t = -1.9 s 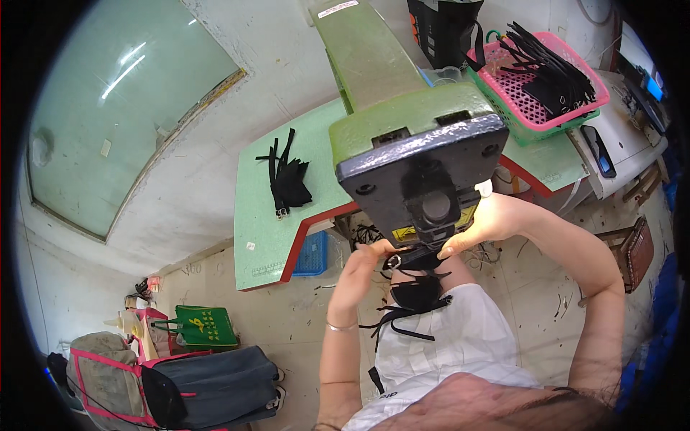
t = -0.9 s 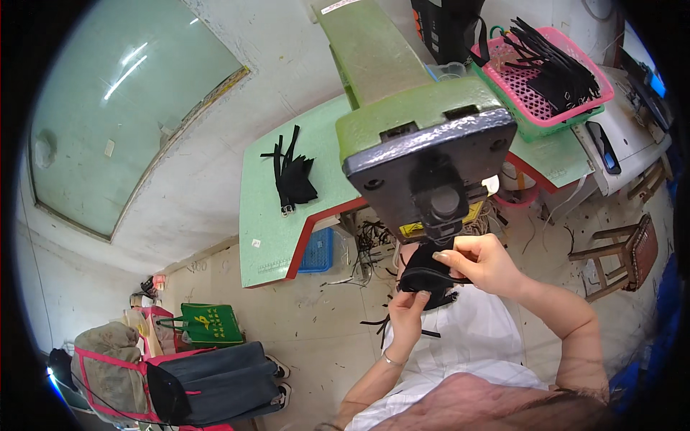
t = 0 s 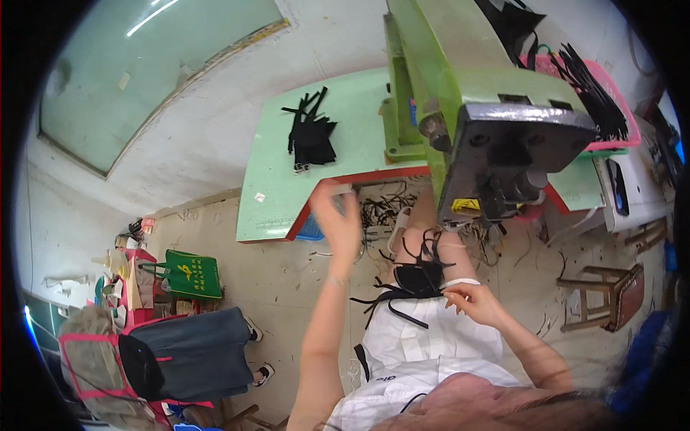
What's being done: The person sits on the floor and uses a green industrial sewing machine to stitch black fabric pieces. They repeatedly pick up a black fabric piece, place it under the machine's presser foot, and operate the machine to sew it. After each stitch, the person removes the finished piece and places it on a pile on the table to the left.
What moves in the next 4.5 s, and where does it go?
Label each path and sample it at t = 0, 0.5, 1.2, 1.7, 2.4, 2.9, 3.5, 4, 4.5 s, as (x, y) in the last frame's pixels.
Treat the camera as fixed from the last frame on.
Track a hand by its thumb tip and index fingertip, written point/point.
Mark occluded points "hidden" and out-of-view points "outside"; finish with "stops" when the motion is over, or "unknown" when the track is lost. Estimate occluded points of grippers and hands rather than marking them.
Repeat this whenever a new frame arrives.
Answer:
black fabric piece with buckle strap: (418, 279) (427, 281) (420, 270) (470, 263) (473, 246) (452, 240) (456, 245) (445, 257) (425, 265)
left hand: (347, 202)/(329, 191) (422, 283)/(415, 265) (408, 260)/(407, 254) (450, 256)/(444, 251) (435, 246)/(437, 248) (432, 240)/(428, 227) (418, 244)/(419, 237) (409, 265)/(410, 260) (393, 283)/(397, 282)
right hand: (449, 296)/(444, 294) (440, 301)/(437, 302) (429, 287)/(427, 285) (491, 252)/(477, 264) (491, 245)/(491, 222) (472, 225)/(483, 224) (462, 237)/(471, 232) (468, 246)/(469, 270) (439, 260)/(445, 262)

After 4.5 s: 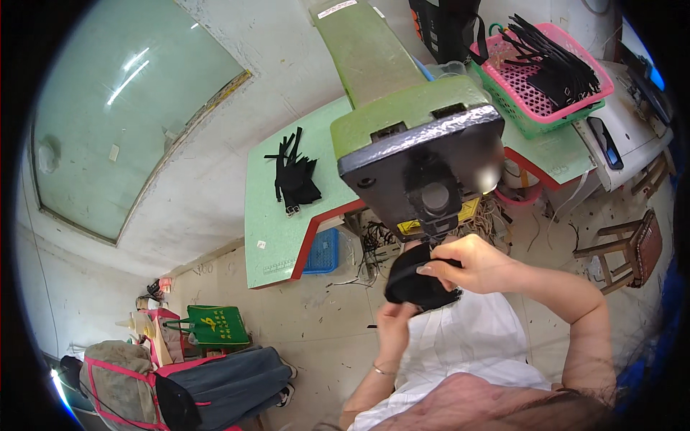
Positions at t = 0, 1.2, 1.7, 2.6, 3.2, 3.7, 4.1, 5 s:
black fabric piece with buckle strap: (414, 278) (299, 180) (299, 180) (299, 180) (299, 180) (299, 180) hidden hidden
black fabric piece with buckle strap: hidden (442, 283) (472, 252) (423, 255) (436, 256) (426, 275) (316, 212) (295, 180)
left hand: (400, 298)/(404, 296) (446, 289)/(437, 275) (446, 248)/(455, 254) (421, 251)/(417, 245) (419, 264)/(414, 257) (420, 294)/(416, 278) (329, 237)/(325, 228) (435, 289)/(425, 277)
right hand: (431, 270)/(439, 270) (472, 273)/(457, 291) (499, 257)/(493, 247) (455, 231)/(466, 231) (462, 226)/(461, 229) (451, 249)/(454, 261) (442, 268)/(439, 255) (446, 298)/(444, 303)

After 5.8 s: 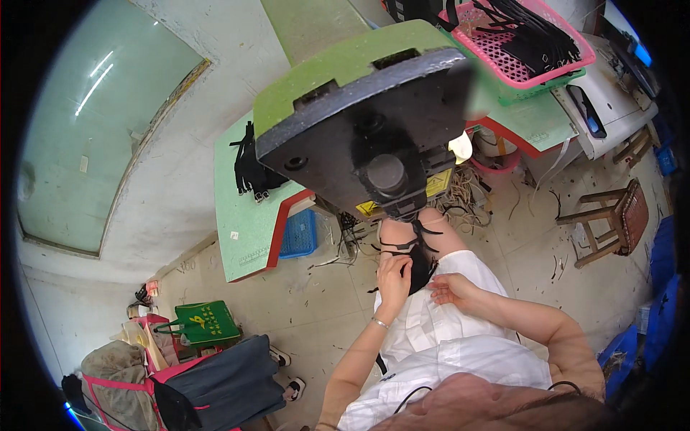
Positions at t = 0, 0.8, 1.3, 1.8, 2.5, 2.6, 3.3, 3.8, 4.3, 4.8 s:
black fabric piece with buckle strap: (418, 268) (433, 248) (453, 227) (420, 234) (403, 236) (405, 234) (405, 240) (420, 233) (403, 247) (308, 249)
left hand: (411, 262)/(407, 257) (429, 247)/(426, 243) (420, 219)/(431, 232) (404, 232)/(408, 225) (390, 235)/(389, 220) (388, 237)/(387, 220) (387, 259)/(382, 258) (400, 250)/(395, 247) (401, 271)/(396, 254) (315, 262)/(311, 257)
right hand: (435, 279)/(432, 283) (457, 260)/(453, 255) (481, 226)/(478, 214) (439, 219)/(426, 191) (427, 226)/(425, 217) (427, 226)/(425, 213) (442, 222)/(442, 250) (453, 219)/(454, 240) (423, 230)/(429, 247) (419, 256)/(408, 253)

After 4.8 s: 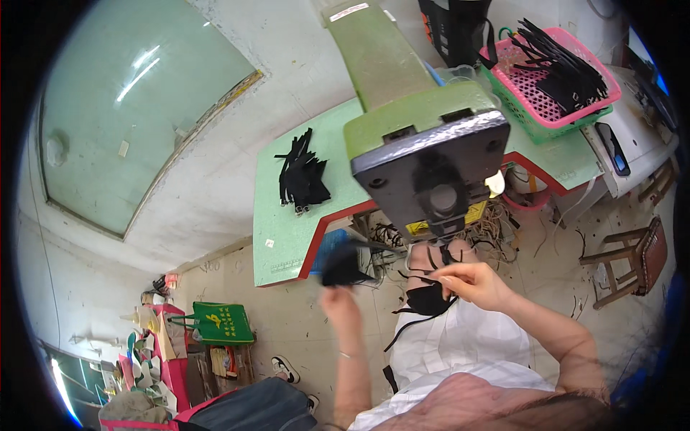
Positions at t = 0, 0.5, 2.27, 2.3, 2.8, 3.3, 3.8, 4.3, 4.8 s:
black fabric piece with buckle strap: (343, 265) (301, 180) stops
black fabric piece with buckle strap: (428, 300) (428, 300) (452, 258) (451, 258) (423, 257) (432, 260) (440, 262) (431, 276) (266, 171)
left hand: (344, 279)/(342, 274) (315, 214)/(303, 212) (423, 263)/(431, 266) (423, 262)/(429, 264) (427, 255)/(423, 247) (408, 263)/(412, 252) (419, 278)/(417, 269) (425, 297)/(424, 289) (275, 192)/(277, 193)
right hand: (444, 282)/(434, 280) (444, 308)/(446, 319) (478, 251)/(478, 230) (474, 250)/(474, 228) (462, 225)/(467, 224) (455, 251)/(464, 240) (478, 244)/(465, 266) (453, 254)/(464, 269) (441, 293)/(438, 300)

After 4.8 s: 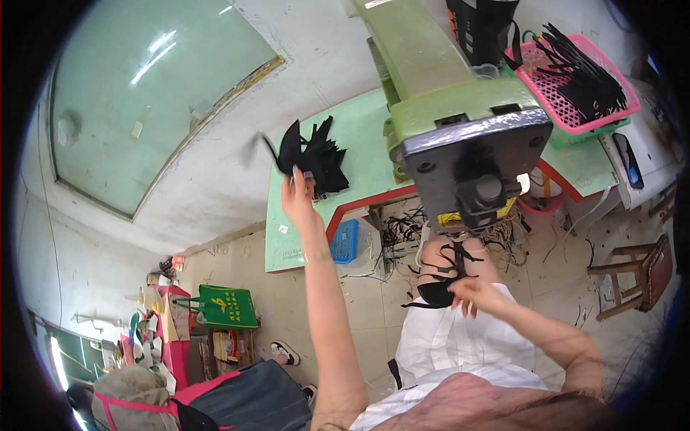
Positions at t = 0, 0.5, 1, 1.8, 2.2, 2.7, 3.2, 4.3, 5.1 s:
black fabric piece with buckle strap: (292, 154) (322, 168) stops
black fabric piece with buckle strap: (436, 293) (442, 289) (469, 266) (492, 261) (493, 256) (460, 253) (450, 249) (460, 253) (443, 273)
left hand: (298, 177)/(299, 178) (432, 261)/(425, 252) (468, 264)/(468, 253) (469, 258)/(472, 264) (464, 247)/(472, 253) (451, 254)/(451, 243) (445, 248)/(443, 236) (429, 259)/(430, 249) (441, 298)/(445, 292)
right hand: (455, 290)/(452, 296) (445, 293)/(449, 302) (494, 262)/(480, 281) (512, 269)/(514, 257) (514, 261)/(514, 250) (483, 245)/(484, 221) (481, 229)/(483, 234) (504, 224)/(489, 249) (462, 258)/(471, 267)

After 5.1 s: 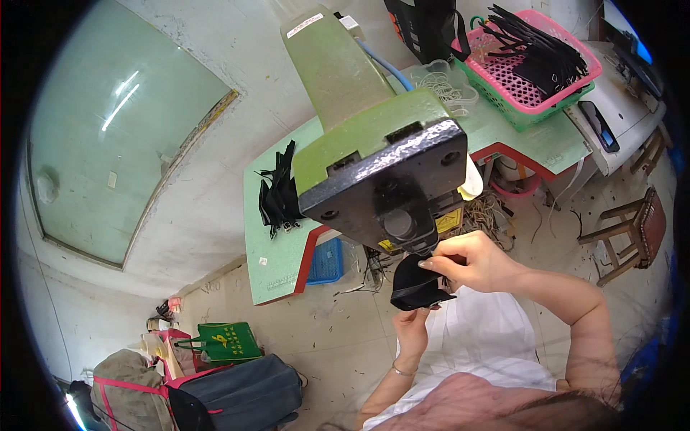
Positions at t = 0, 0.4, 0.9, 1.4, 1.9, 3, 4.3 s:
black fabric piece with buckle strap: (418, 282) (228, 225) hidden hidden hidden (281, 207) (281, 207)
stack of black strapped fabric pieces: (548, 59) (548, 59) (537, 59) (538, 61) (537, 69) (590, 129) (451, 286)
left hand: (425, 304)/(429, 298) (243, 245)/(244, 236) (270, 233)/(260, 227) (366, 273)/(367, 273) (390, 285)/(393, 283) (502, 234)/(532, 253) (465, 314)/(454, 294)
right hand: (432, 266)/(444, 273) (503, 193)/(499, 187) (543, 75)/(554, 35) (542, 70)/(551, 42) (540, 78)/(548, 39) (594, 155)/(630, 111) (503, 307)/(493, 303)

